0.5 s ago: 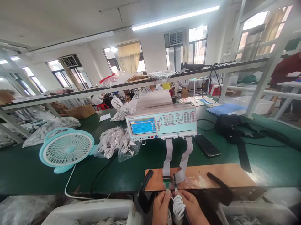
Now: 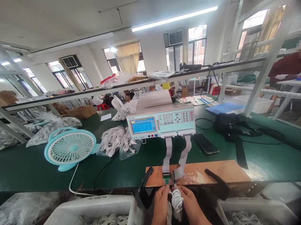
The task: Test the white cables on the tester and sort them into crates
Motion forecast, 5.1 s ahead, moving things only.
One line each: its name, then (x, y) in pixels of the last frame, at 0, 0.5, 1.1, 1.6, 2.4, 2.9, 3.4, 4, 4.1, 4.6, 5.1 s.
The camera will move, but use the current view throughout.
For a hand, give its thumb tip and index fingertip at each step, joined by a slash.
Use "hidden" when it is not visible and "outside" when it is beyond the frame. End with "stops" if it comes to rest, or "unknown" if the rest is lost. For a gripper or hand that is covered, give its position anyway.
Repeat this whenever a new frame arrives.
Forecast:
coiled white cable: (177, 201) (189, 221) hidden hidden hidden hidden hidden hidden hidden hidden hidden
coiled white cable: outside outside outside (186, 213) outside outside (177, 205) stops
right hand: (175, 187)/(174, 192) (188, 200)/(191, 211) outside outside/(186, 220) outside outside (179, 194)/(181, 203) (174, 187)/(176, 197) stops

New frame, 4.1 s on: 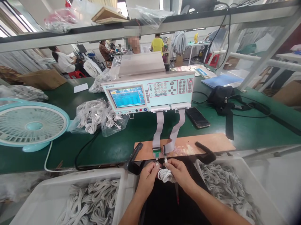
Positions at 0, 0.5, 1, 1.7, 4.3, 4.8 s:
coiled white cable: (165, 175) (165, 175) (165, 176) (167, 172) (165, 175) (209, 200)
left hand: (160, 164)/(161, 172) (160, 165)/(163, 166) (159, 165)/(164, 166) (158, 162)/(159, 170) (162, 163)/(159, 171) (170, 183)/(168, 188)
right hand: (165, 163)/(165, 169) (165, 163)/(166, 169) (165, 162)/(165, 168) (165, 161)/(166, 167) (167, 162)/(168, 168) (205, 186)/(208, 193)

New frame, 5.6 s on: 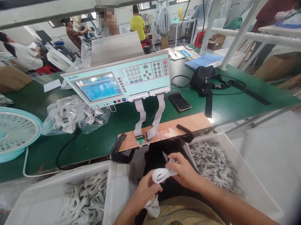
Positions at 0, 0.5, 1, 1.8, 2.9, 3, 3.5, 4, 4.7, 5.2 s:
coiled white cable: (163, 174) (161, 189) (163, 189) (149, 159) (149, 155) (149, 155) (149, 156) (148, 156) (147, 156) (148, 160)
coiled white cable: (153, 206) hidden hidden (148, 176) (143, 171) (143, 171) (144, 170) (144, 169) (139, 169) (146, 172)
left hand: (161, 183)/(162, 173) (166, 174)/(168, 173) (164, 179)/(165, 180) (145, 155)/(147, 158) (141, 150)/(142, 159) (141, 150)/(141, 159) (140, 151)/(141, 159) (140, 150)/(141, 159) (139, 145)/(143, 153) (143, 149)/(144, 156)
right hand: (173, 170)/(166, 167) (170, 176)/(162, 162) (171, 184)/(160, 167) (147, 150)/(150, 155) (144, 146)/(148, 151) (144, 146)/(148, 151) (144, 147)/(148, 151) (144, 148)/(146, 151) (143, 150)/(146, 153) (143, 155)/(150, 158)

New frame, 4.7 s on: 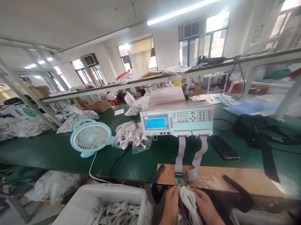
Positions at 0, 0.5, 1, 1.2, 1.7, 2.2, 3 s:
coiled white cable: (189, 203) (190, 209) hidden hidden hidden hidden hidden
coiled white cable: (179, 218) outside outside (214, 219) outside outside (190, 206)
left hand: (181, 184)/(182, 196) (185, 191)/(185, 201) outside outside outside (192, 205)/(192, 214) (183, 192)/(184, 203)
right hand: (187, 192)/(187, 197) (188, 199)/(193, 208) outside outside/(208, 218) outside/(209, 215) (199, 210)/(198, 218) (191, 187)/(193, 197)

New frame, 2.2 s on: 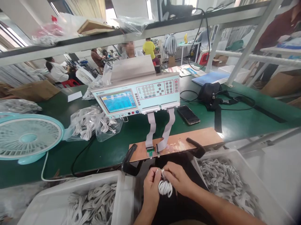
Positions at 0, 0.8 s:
coiled white cable: (165, 187) (158, 171)
left hand: (159, 170)/(161, 176) (153, 162)/(154, 170)
right hand: (165, 172)/(164, 178) (158, 157)/(161, 164)

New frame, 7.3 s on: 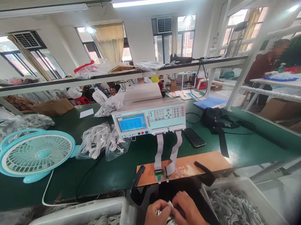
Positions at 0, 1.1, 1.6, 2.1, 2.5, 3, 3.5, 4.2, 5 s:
coiled white cable: (170, 219) (168, 199) (170, 200) (168, 199) (169, 199) (168, 199) (169, 200) (168, 196) (169, 200)
coiled white cable: hidden outside (158, 220) hidden hidden hidden hidden hidden hidden
left hand: (169, 206)/(169, 214) (162, 193)/(163, 193) (161, 187)/(165, 193) (160, 186)/(164, 193) (159, 186)/(164, 195) (160, 186)/(163, 194) (159, 185)/(163, 194) (161, 181)/(163, 191) (162, 184)/(164, 194)
right hand: (175, 209)/(175, 212) (169, 187)/(171, 192) (166, 186)/(169, 191) (166, 188)/(167, 191) (166, 188)/(167, 190) (166, 189)/(167, 191) (166, 189)/(166, 189) (166, 188)/(167, 191) (166, 186)/(166, 191)

